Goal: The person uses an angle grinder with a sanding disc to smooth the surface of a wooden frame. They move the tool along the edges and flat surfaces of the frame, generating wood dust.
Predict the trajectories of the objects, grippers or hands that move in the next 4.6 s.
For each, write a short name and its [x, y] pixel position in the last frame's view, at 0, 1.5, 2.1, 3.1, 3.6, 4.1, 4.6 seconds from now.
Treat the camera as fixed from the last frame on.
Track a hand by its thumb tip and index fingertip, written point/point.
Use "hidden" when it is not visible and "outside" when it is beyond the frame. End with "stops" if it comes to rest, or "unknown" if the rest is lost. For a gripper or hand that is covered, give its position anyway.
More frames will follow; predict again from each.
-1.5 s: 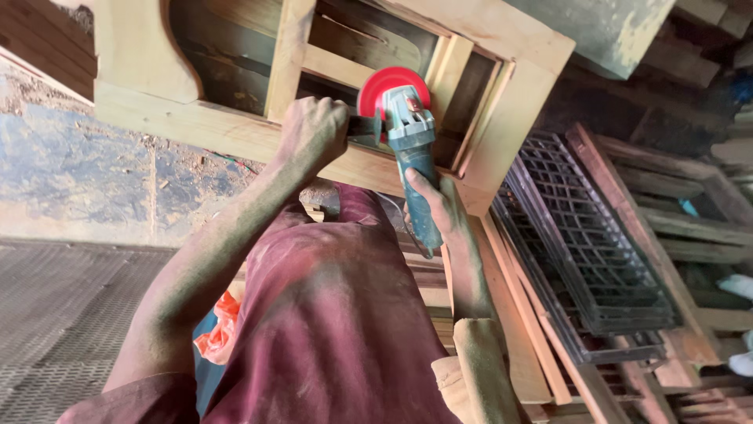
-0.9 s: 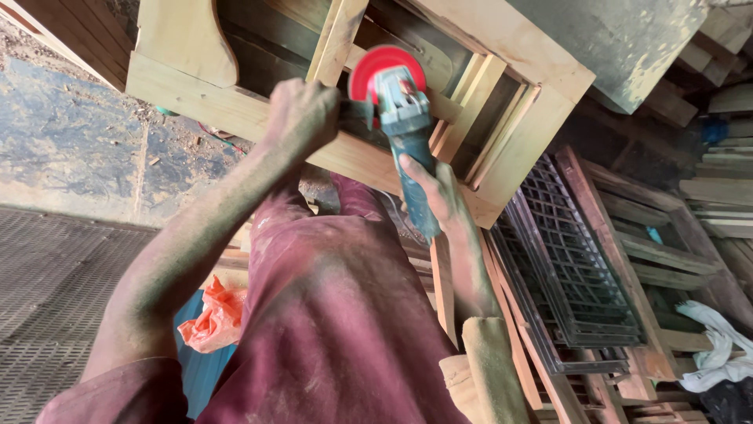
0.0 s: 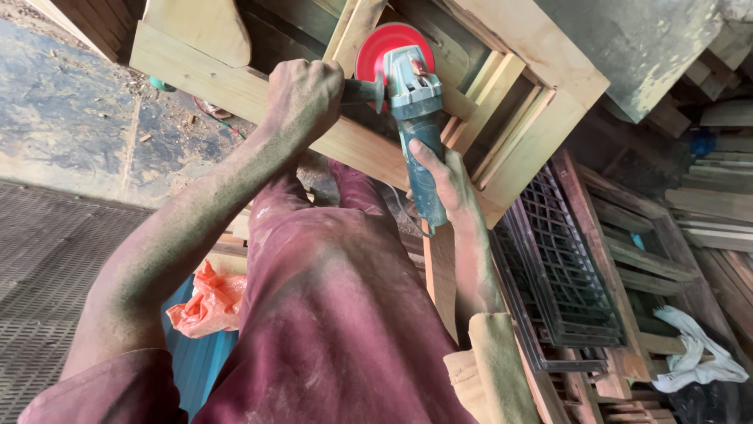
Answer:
angle grinder with red disc: [416, 118] [460, 162] [431, 123] [434, 137] [483, 182] [453, 150] [410, 127]
left hand: [335, 84]/[328, 83] [384, 126]/[383, 129] [344, 86]/[335, 92] [353, 100]/[346, 108] [416, 147]/[416, 146] [378, 116]/[373, 121] [326, 100]/[319, 103]
right hand: [421, 146]/[414, 163] [455, 186]/[445, 192] [432, 149]/[424, 166] [438, 166]/[428, 177] [481, 208]/[467, 213] [456, 179]/[444, 184] [416, 156]/[410, 166]

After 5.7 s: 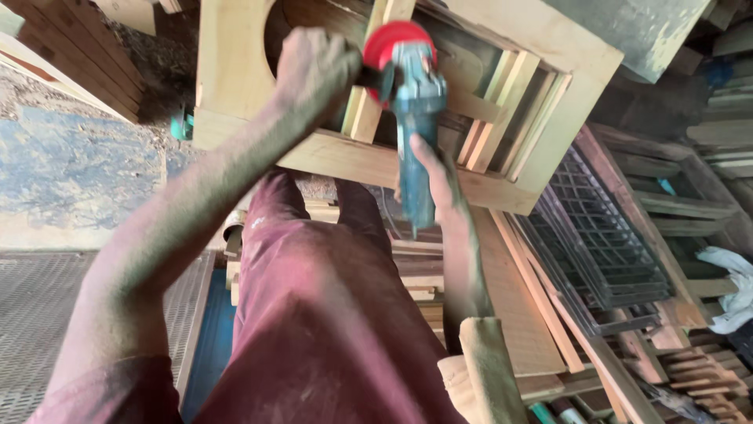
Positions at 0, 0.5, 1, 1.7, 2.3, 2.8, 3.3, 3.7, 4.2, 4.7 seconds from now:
angle grinder with red disc: [416, 115] [416, 122] [408, 105] [417, 110] [427, 96] [409, 116] [386, 169] [386, 181] [371, 211] [380, 201]
left hand: [341, 62]/[341, 56] [336, 71]/[337, 69] [330, 59]/[325, 60] [336, 66]/[334, 60] [340, 49]/[346, 40] [339, 74]/[330, 66] [313, 132]/[307, 131] [318, 136]/[306, 139] [309, 184]/[298, 177] [311, 172]/[308, 171]
right hand: [419, 132]/[405, 147] [417, 140]/[403, 154] [406, 136]/[394, 151] [416, 144]/[400, 159] [428, 124]/[411, 139] [414, 139]/[398, 153] [383, 201]/[375, 210] [385, 209]/[374, 215] [372, 238]/[365, 241] [378, 237]/[368, 244]

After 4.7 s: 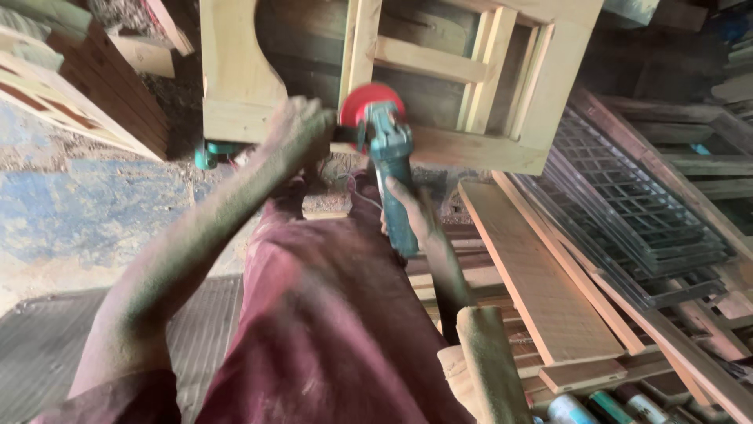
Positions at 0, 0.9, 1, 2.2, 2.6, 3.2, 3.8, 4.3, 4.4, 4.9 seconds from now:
angle grinder with red disc: [389, 159] [392, 209] [398, 218] [424, 211] [388, 193] [392, 145] [415, 105] [433, 41] [439, 36] outside
left hand: [320, 144]/[318, 144] [339, 207]/[324, 193] [351, 219]/[337, 199] [397, 303]/[392, 250] [341, 200]/[316, 173] [323, 138]/[312, 129] [335, 84]/[331, 86] [356, 15]/[345, 20] [358, 8]/[348, 14] outside
right hand: [391, 189]/[384, 203] [393, 237]/[393, 244] [397, 256]/[400, 249] [408, 252]/[418, 228] [385, 230]/[390, 225] [398, 174]/[396, 180] [422, 125]/[418, 141] [440, 62]/[434, 85] [444, 52]/[437, 75] outside/[449, 17]

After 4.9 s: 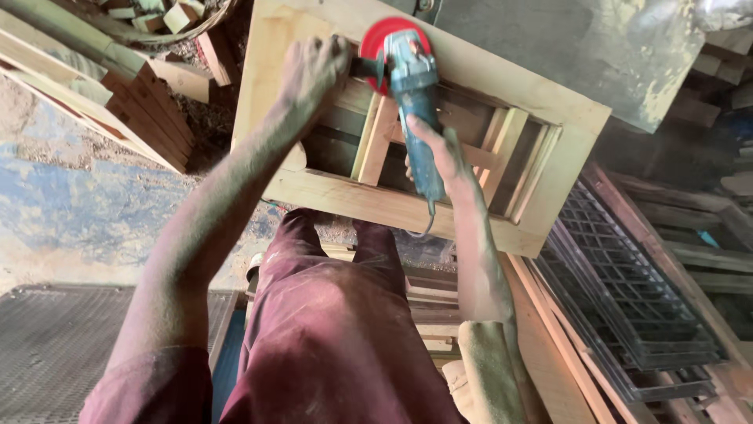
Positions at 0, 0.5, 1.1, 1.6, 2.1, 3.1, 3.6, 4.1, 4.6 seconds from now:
angle grinder with red disc: [414, 97] [324, 82] [285, 198] [333, 250] [339, 249] [347, 216] [367, 174] [372, 153] [377, 162]
left hand: [344, 65]/[340, 47] [238, 69]/[221, 71] [218, 207]/[210, 212] [261, 238]/[259, 237] [274, 225]/[270, 225] [279, 186]/[277, 184] [304, 135]/[299, 135] [313, 116]/[312, 112] [315, 115]/[307, 115]
right hand: [413, 122]/[408, 137] [324, 113]/[335, 127] [289, 235]/[309, 227] [322, 282]/[335, 275] [331, 279]/[339, 279] [337, 249]/[339, 256] [359, 205]/[357, 211] [369, 183]/[364, 189] [372, 188]/[366, 194]

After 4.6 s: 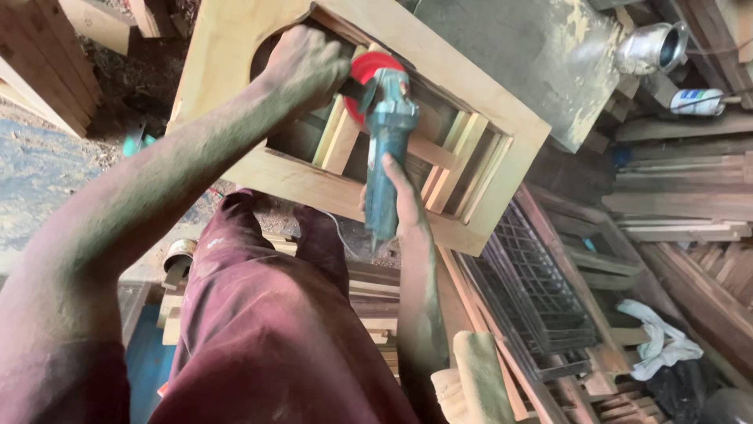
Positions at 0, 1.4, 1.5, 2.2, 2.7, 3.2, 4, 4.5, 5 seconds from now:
angle grinder with red disc: [389, 133] [392, 138] [393, 141] [381, 167] [365, 182] [345, 183] [315, 214] [310, 230] [308, 237]
left hand: [329, 77]/[320, 76] [325, 81]/[320, 79] [327, 83]/[323, 81] [321, 118]/[313, 112] [305, 128]/[298, 125] [283, 135]/[274, 130] [242, 171]/[239, 170] [238, 193]/[235, 192] [235, 204]/[234, 201]
right hand: [391, 155]/[373, 164] [397, 158]/[375, 175] [397, 160]/[375, 178] [386, 189]/[365, 203] [365, 204]/[348, 218] [345, 209]/[330, 226] [313, 241]/[302, 255] [308, 260]/[299, 270] [306, 267]/[299, 275]

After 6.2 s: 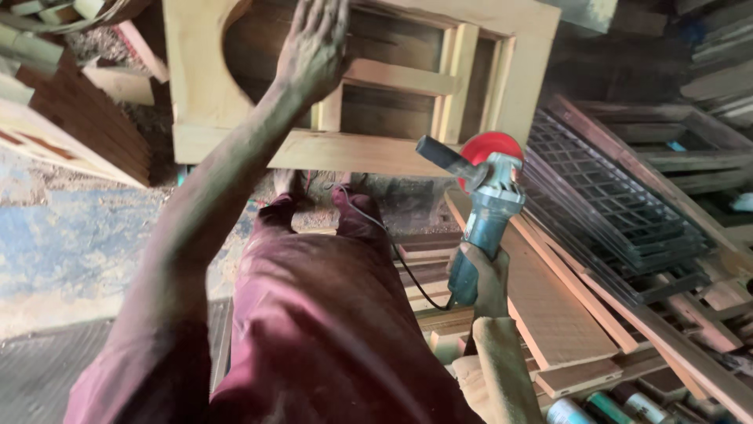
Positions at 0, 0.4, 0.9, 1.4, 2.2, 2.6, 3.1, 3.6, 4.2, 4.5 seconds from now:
angle grinder with red disc: [492, 208] [510, 217] [494, 212] [390, 137] [387, 32] [372, 59] [379, 67] [382, 53] [390, 44] [379, 46]
left hand: [357, 50]/outside [367, 52]/outside [341, 91]/[302, 8] [315, 135]/[297, 110] [304, 7]/outside [295, 31]/[288, 18] [306, 42]/[299, 29] [309, 23]/[296, 24] [309, 19]/[301, 21] [299, 24]/[300, 22]
right hand: [463, 244]/[461, 240] [483, 248]/[479, 241] [464, 245]/[463, 238] [385, 188]/[385, 181] [396, 52]/[386, 80] [382, 77]/[377, 101] [388, 85]/[379, 106] [389, 64]/[379, 88] [394, 64]/[383, 94] [387, 67]/[380, 92]

